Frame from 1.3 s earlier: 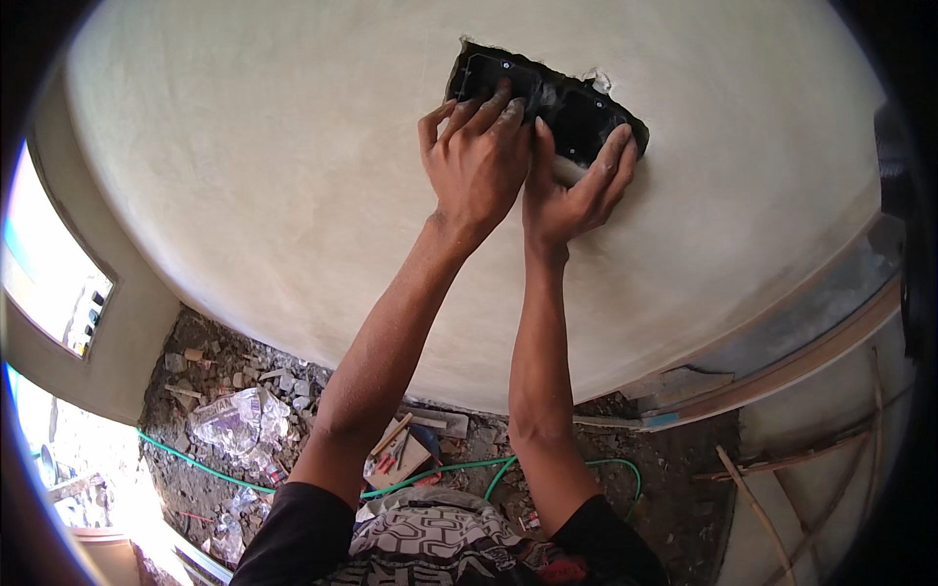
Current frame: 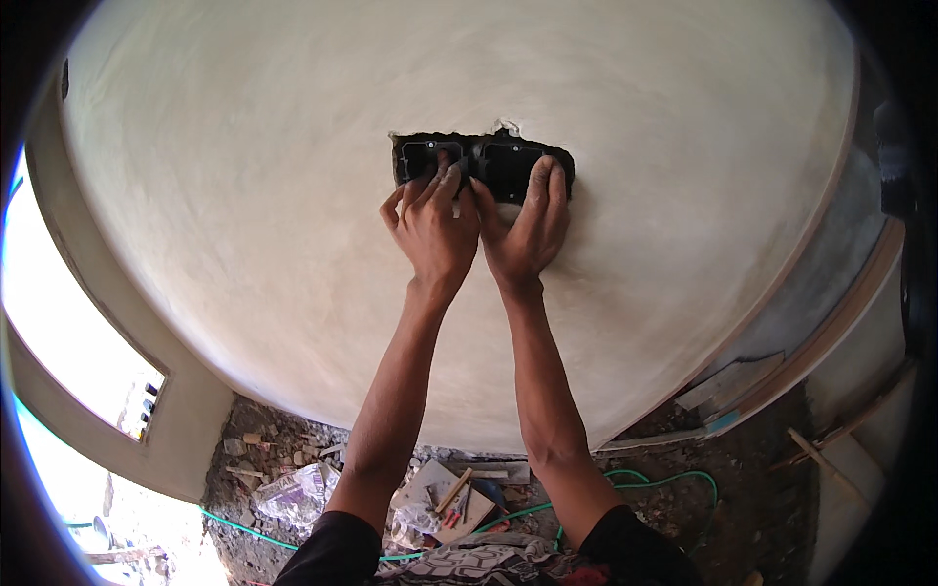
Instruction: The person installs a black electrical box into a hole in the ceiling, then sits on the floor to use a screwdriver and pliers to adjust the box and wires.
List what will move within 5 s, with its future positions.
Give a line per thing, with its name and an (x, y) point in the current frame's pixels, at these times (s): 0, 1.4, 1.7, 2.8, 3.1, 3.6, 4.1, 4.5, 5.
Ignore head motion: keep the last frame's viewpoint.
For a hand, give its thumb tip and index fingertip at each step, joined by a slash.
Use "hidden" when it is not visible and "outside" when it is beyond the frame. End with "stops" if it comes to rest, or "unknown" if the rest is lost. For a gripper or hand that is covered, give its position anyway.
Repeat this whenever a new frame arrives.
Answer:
black electrical box: (431, 164) (448, 159) (450, 157) (388, 180) (385, 175) (413, 170) (438, 161) (446, 161) (449, 156)
black electrical box: (509, 171) (528, 168) (530, 165) (488, 185) (481, 178) (505, 178) (522, 166) (527, 168) (532, 165)
left hand: (458, 188)/(454, 163) (473, 184)/(470, 167) (473, 183)/(472, 165) (422, 207)/(413, 185) (414, 206)/(404, 182) (452, 199)/(441, 171) (474, 186)/(462, 172) (480, 184)/(471, 174) (473, 181)/(473, 167)
right hand: (478, 181)/(545, 159) (491, 181)/(562, 155) (493, 181)/(563, 155) (462, 199)/(522, 173) (457, 199)/(517, 171) (468, 196)/(540, 168) (483, 184)/(550, 161) (491, 183)/(559, 161) (497, 178)/(562, 158)

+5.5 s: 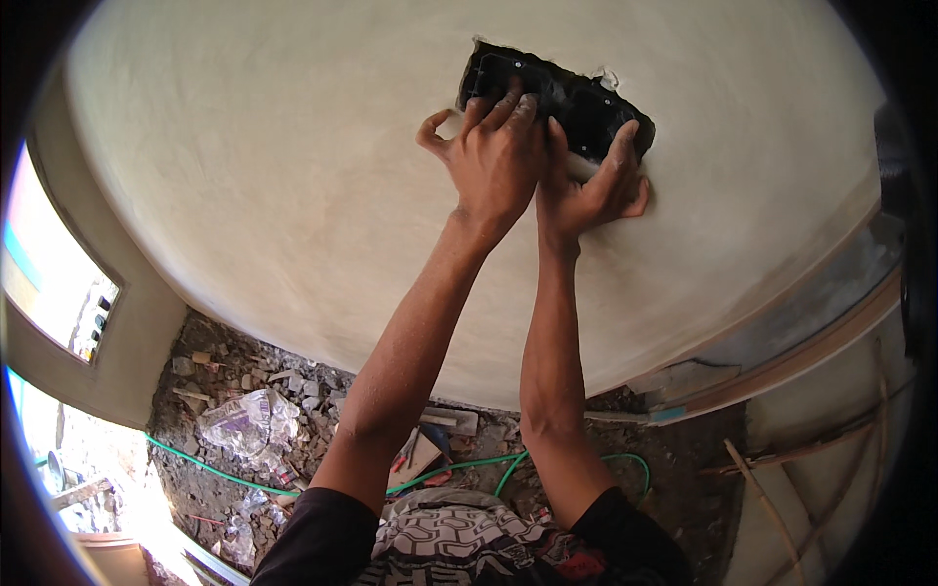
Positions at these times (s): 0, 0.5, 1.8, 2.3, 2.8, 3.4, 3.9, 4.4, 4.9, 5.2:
black electrical box: (507, 85) (506, 84) (503, 86) (544, 83) (522, 92) (500, 89) (498, 90) (493, 88) (480, 86) (480, 85)
black electrical box: (595, 120) (598, 125) (592, 122) (626, 126) (607, 129) (591, 126) (587, 126) (585, 126) (572, 123) (574, 123)
left hand: (528, 119)/(529, 103) (526, 119)/(525, 103) (535, 125)/(526, 104) (566, 124)/(547, 105) (554, 127)/(538, 108) (534, 126)/(524, 102) (522, 118)/(520, 102) (515, 119)/(516, 99) (510, 117)/(511, 96) (511, 113)/(508, 94)
right hand: (550, 124)/(633, 125) (552, 122)/(633, 126) (549, 127)/(626, 128) (571, 128)/(653, 131) (566, 134)/(643, 133) (547, 128)/(627, 127) (543, 125)/(626, 124) (540, 123)/(623, 124) stops

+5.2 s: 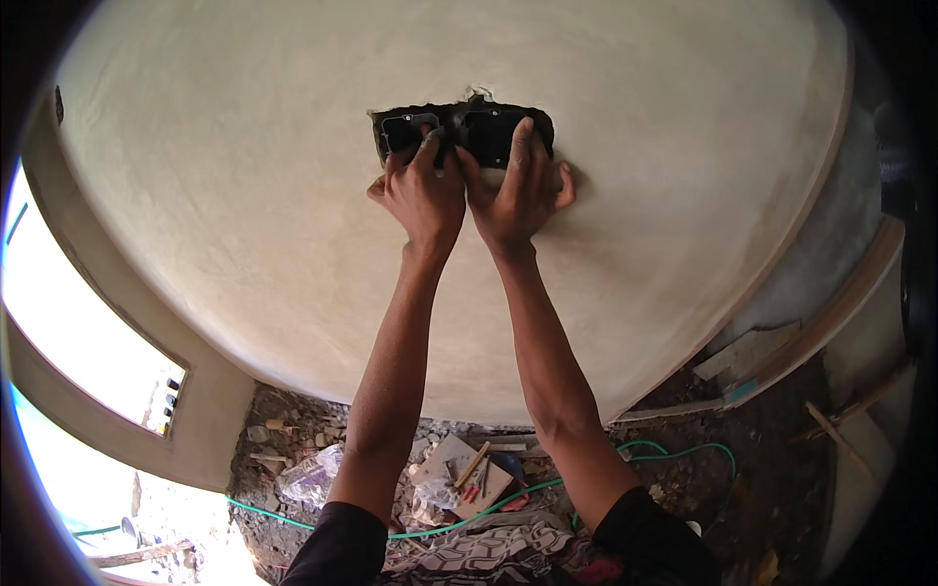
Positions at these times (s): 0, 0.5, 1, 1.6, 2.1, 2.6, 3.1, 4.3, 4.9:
black electrical box: (491, 139) (494, 139) (498, 137) (499, 137) (498, 137) (495, 138) (497, 138) (512, 136) (512, 133)

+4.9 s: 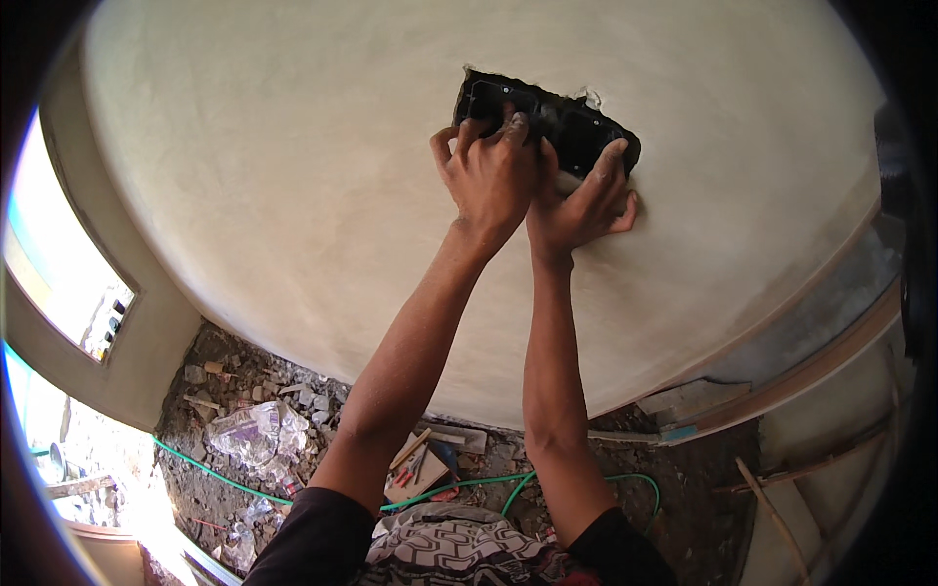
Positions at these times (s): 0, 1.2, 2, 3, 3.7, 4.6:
left hand: (526, 138)/(526, 118) (540, 136)/(533, 117) (532, 133)/(532, 117) (530, 136)/(533, 121) (526, 138)/(523, 115) (509, 136)/(504, 121)

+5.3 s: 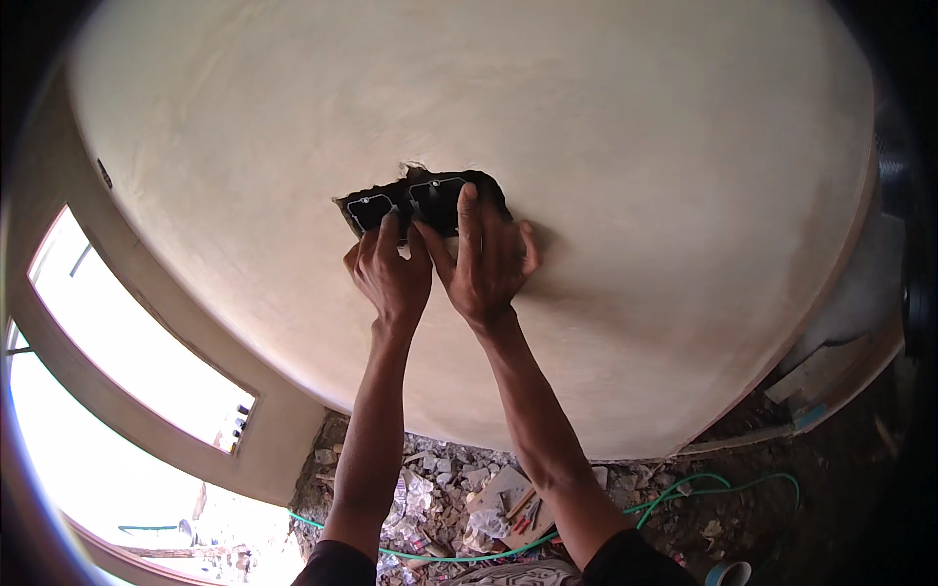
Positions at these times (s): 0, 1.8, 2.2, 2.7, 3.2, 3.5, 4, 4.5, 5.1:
black electrical box: (372, 214) (390, 204) (373, 322) (426, 512) (445, 540) (457, 574) (479, 522) (484, 500) (484, 500)
black electrical box: (441, 205) (473, 192) (473, 186) (434, 237) (459, 425) (538, 517) (549, 533) (517, 498) (486, 484)
left hand: (407, 229)/(398, 213) (424, 219)/(410, 212) (376, 338)/(376, 329) (425, 510)/(429, 516) (440, 539)/(444, 548) (453, 571)/(458, 579) (488, 525)/(483, 524) (494, 505)/(482, 496) (486, 486)/(486, 475)
right hand: (423, 226)/(469, 190) (447, 210)/(487, 174) (450, 210)/(494, 169) (432, 262)/(454, 224) (458, 440)/(450, 415) (547, 506)/(540, 511) (548, 527)/(552, 524) (513, 507)/(516, 490) (541, 510)/(535, 507)

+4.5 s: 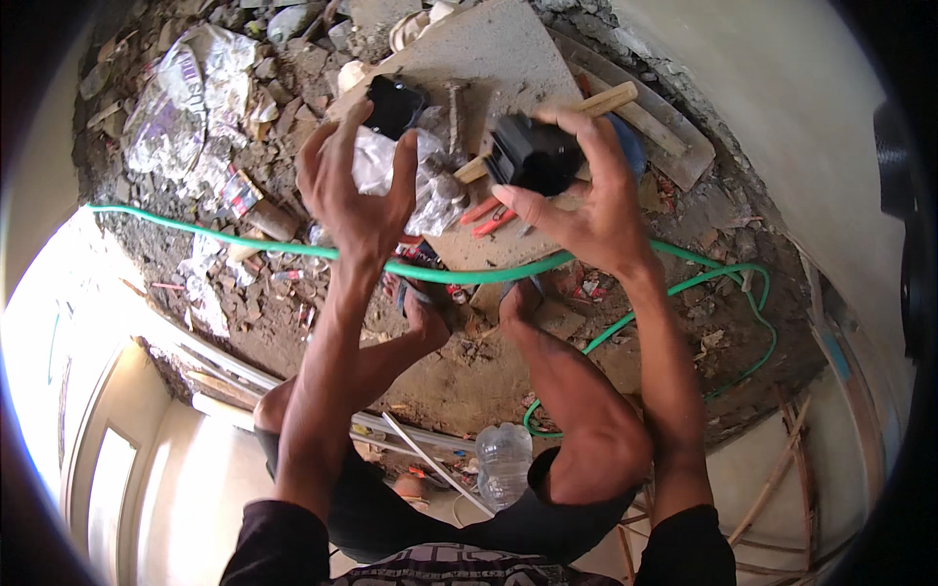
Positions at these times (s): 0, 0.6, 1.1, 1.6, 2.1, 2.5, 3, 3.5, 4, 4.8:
black electrical box: (533, 154) (401, 52) (453, 130) (520, 168) (524, 167) (520, 162) (513, 164) (510, 164) (524, 187) (419, 168)
thin steel chisel: (559, 187) (565, 180) (557, 201) (652, 314) (657, 346) (621, 289) (665, 331) (662, 319) (624, 262) (618, 178)
left hand: (420, 140)/(373, 97) (402, 61)/(408, 10) (405, 89)/(460, 85) (485, 119)/(508, 132) (488, 128)/(506, 135) (473, 123)/(502, 125) (473, 131)/(495, 130) (466, 125)/(491, 132) (492, 140)/(511, 147) (351, 128)/(405, 125)
right hand: (508, 192)/(535, 114) (569, 198)/(550, 178) (590, 204)/(583, 187) (664, 323)/(686, 301) (654, 336)/(665, 322) (645, 314)/(636, 288) (676, 352)/(688, 348) (654, 325)/(663, 314) (602, 243)/(611, 234) (618, 161)/(637, 150)

